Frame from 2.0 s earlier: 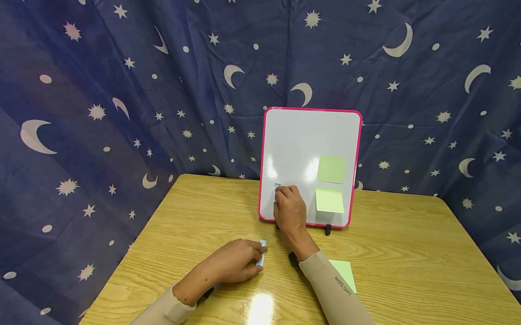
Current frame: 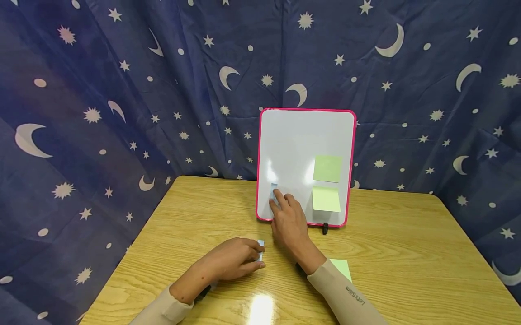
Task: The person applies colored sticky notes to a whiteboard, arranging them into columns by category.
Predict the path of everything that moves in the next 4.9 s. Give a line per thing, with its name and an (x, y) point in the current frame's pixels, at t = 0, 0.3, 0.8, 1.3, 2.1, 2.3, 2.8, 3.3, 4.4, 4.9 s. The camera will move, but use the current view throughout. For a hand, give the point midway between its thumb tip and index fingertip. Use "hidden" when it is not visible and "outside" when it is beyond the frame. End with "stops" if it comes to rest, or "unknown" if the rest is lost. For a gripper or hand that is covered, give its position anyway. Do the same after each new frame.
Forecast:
left hand: (261, 266) (262, 256) (266, 221) (273, 206) (276, 199) (278, 197) (279, 194) (277, 194) (273, 198) (273, 202)

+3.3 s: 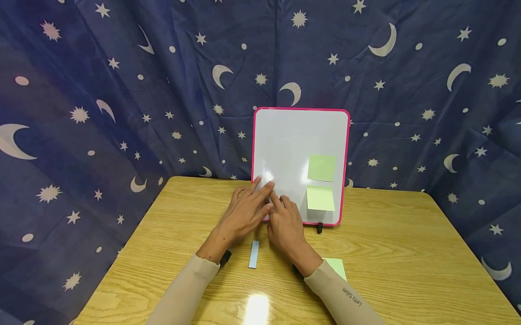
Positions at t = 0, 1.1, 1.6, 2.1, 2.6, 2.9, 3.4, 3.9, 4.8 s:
left hand: (271, 194) (268, 198) (267, 202) (264, 211) (259, 222) (257, 232) (255, 248) (252, 252) (252, 252)
right hand: (270, 212) (269, 209) (269, 212) (269, 217) (266, 228) (261, 235) (256, 245) (252, 256) (252, 260)

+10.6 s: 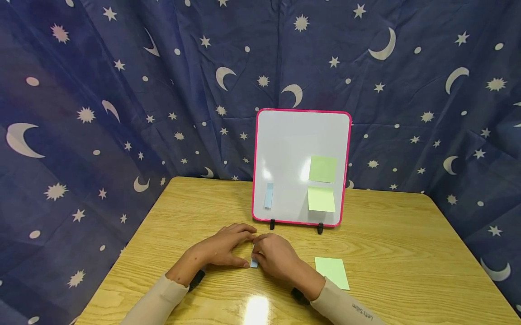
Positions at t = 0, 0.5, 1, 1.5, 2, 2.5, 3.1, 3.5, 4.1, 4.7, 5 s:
narrow light blue sticky note: (254, 261) (254, 261) (255, 257) (255, 255) (256, 252) (256, 251) (257, 248) (257, 244) stops
right hand: (252, 256) (254, 257) (255, 256) (256, 252) (257, 244) stops

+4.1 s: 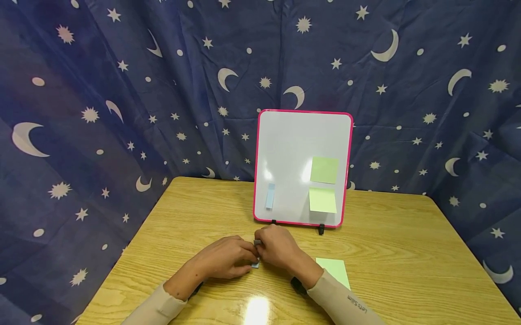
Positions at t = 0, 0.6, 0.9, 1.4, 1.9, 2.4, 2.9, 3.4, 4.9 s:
narrow light blue sticky note: (258, 244) (258, 242) (259, 242) (259, 242) (259, 242) (259, 241) (259, 240) (259, 239) (266, 217)
right hand: (259, 245) (259, 244) (259, 243) (260, 241) (260, 240) (260, 238) (261, 238) (261, 236) (265, 218)

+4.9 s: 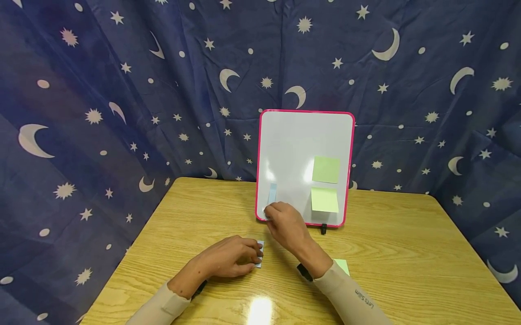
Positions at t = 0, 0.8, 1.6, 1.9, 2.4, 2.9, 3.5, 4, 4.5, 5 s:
narrow light blue sticky note: (268, 217) (267, 205) (267, 199) (268, 196) (273, 188) (276, 181) (281, 173) (282, 169) (282, 164) (281, 159)
right hand: (267, 217) (269, 211) (269, 206) (269, 204) (271, 196) (276, 189) (282, 180) (283, 176) (283, 172) (282, 167)

